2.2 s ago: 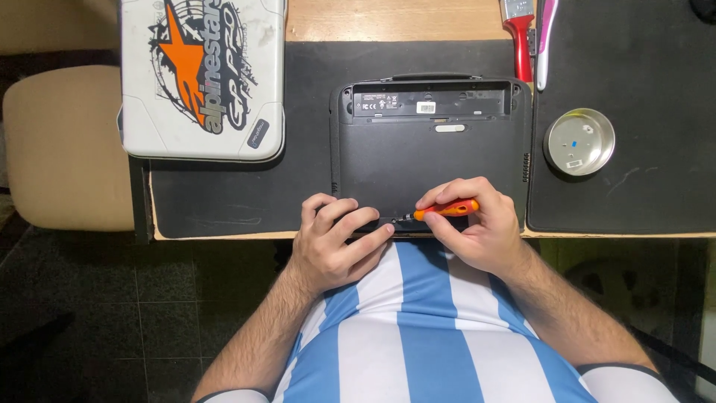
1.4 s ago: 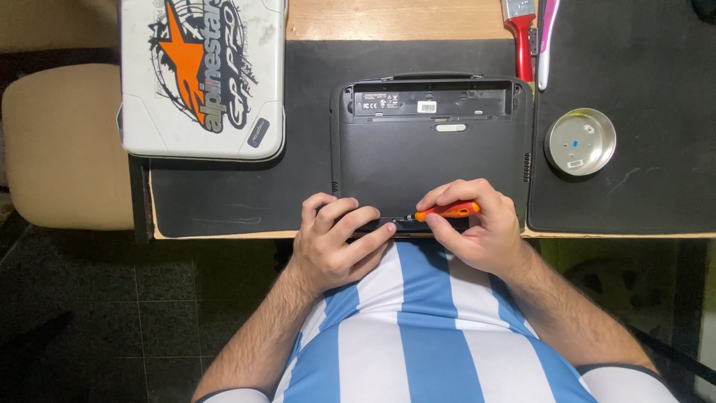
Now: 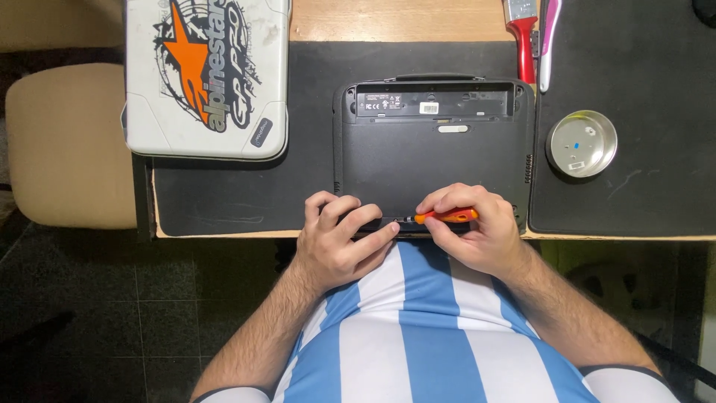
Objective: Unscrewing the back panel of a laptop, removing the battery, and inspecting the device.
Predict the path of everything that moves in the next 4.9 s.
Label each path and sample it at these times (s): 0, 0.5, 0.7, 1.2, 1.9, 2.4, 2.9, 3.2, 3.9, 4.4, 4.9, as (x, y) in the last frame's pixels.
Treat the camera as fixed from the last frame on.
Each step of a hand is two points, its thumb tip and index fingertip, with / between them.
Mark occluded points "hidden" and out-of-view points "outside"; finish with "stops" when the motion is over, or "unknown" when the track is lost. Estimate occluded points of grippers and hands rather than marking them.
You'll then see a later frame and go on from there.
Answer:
right hand: (427, 218)/(438, 208) (429, 216)/(439, 208) (427, 218)/(437, 208) (428, 217)/(438, 208) (428, 219)/(439, 208) (428, 219)/(439, 208) (417, 221)/(428, 217) (400, 229)/(410, 238) (408, 219)/(405, 232) (408, 226)/(421, 241) (394, 230)/(408, 231)

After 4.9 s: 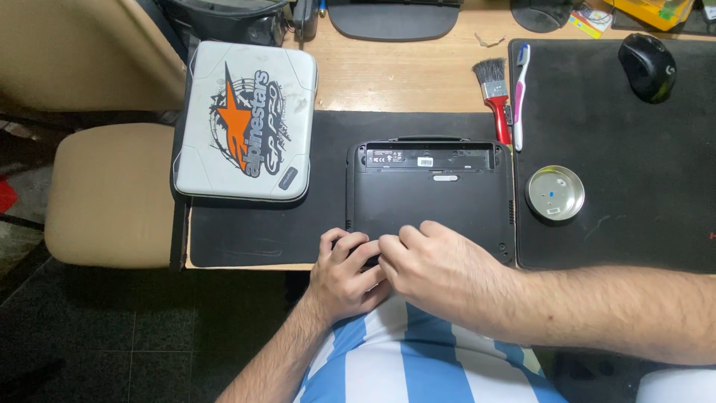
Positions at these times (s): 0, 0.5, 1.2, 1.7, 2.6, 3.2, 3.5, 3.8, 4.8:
right hand: (398, 261)/(410, 263) (405, 258)/(398, 255) (405, 258)/(417, 276) (400, 261)/(402, 260) (397, 262)/(404, 263) (407, 268)/(396, 253) (411, 262)/(405, 256) (411, 265)/(407, 255) (536, 235)/(534, 225)

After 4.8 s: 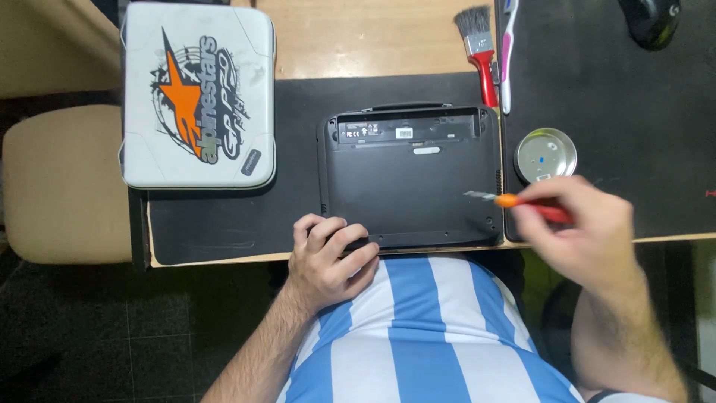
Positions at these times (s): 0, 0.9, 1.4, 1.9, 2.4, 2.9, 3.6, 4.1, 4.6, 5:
orange and red screwdriver: (521, 204) (664, 183) (651, 189) (603, 180) (604, 183) (616, 180) (626, 176) (621, 180) (610, 153) (639, 111)
round metal tin: (546, 157) (546, 157) (546, 157) (547, 161) (552, 158) (556, 149) (551, 149) (551, 149) (556, 121) (562, 90)
left hand: (376, 250)/(373, 247) (369, 220)/(360, 223) (339, 192)/(330, 173) (341, 191)/(329, 170) (344, 190)/(329, 171) (339, 193)/(329, 174) (336, 195)/(325, 177) (334, 195)/(324, 176) (327, 192)/(320, 178) (322, 190)/(317, 178)
right hand: (523, 208)/(521, 197) (681, 168)/(647, 181) (661, 160)/(624, 187) (526, 197)/(581, 136) (534, 187)/(578, 189) (556, 176)/(602, 134) (586, 160)/(610, 170) (566, 172)/(601, 155) (559, 148)/(594, 124) (610, 104)/(625, 108)

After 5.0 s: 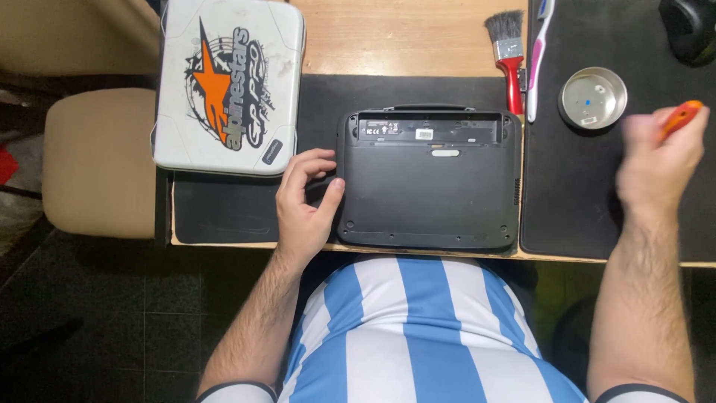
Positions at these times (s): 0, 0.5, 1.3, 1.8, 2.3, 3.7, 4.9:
orange and red screwdriver: (676, 122) (620, 144) stops
black laptop battery: hidden hidden outside outside outside (435, 146) (435, 87)
left hand: (337, 179)/(334, 167) (323, 180)/(324, 171) (364, 176)/(360, 149) (411, 43)/outside outside (354, 171)/(351, 154) (358, 138)/(352, 130)

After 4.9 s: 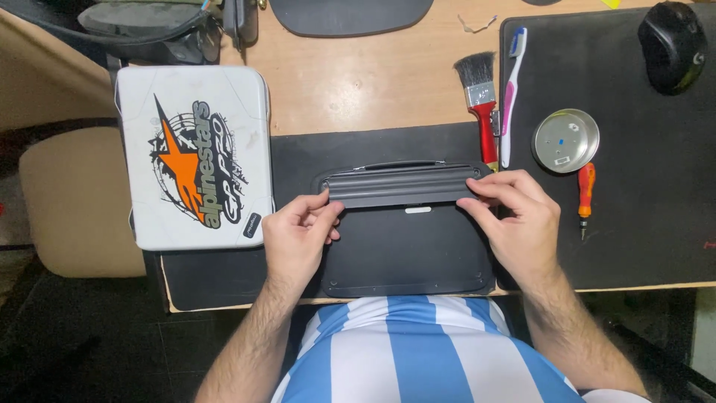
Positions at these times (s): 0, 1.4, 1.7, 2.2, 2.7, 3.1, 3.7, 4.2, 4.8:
black laptop with carry handle: (404, 231) (404, 231) (404, 231) (402, 230) (430, 255) (343, 226) (371, 209) (394, 190) (383, 198)
black laptop battery: (403, 187) (399, 196) (393, 198) (411, 197) (411, 197) hidden hidden hidden hidden
red-handled paintbrush: (482, 111) (482, 111) (482, 111) (482, 111) (482, 111) (482, 111) (482, 111) (498, 81) (527, 80)
pink and white toothbrush: (510, 96) (510, 96) (510, 96) (510, 96) (510, 96) (510, 96) (510, 96) (510, 96) (556, 74)
left hand: (336, 208)/(330, 196) (353, 211)/(349, 174) (356, 225)/(335, 185) (365, 240)/(318, 191) (369, 231)/(335, 175) (267, 222)/(307, 201) (305, 212)/(271, 169) (330, 190)/(297, 141) (321, 205)/(289, 157)
right hand: (461, 196)/(470, 177) (438, 215)/(432, 211) (436, 230)/(429, 216) (461, 252)/(502, 194) (579, 316)/(521, 213) (374, 307)/(349, 275) (415, 222)/(404, 178) (484, 119)/(478, 110) (495, 130)/(501, 118)

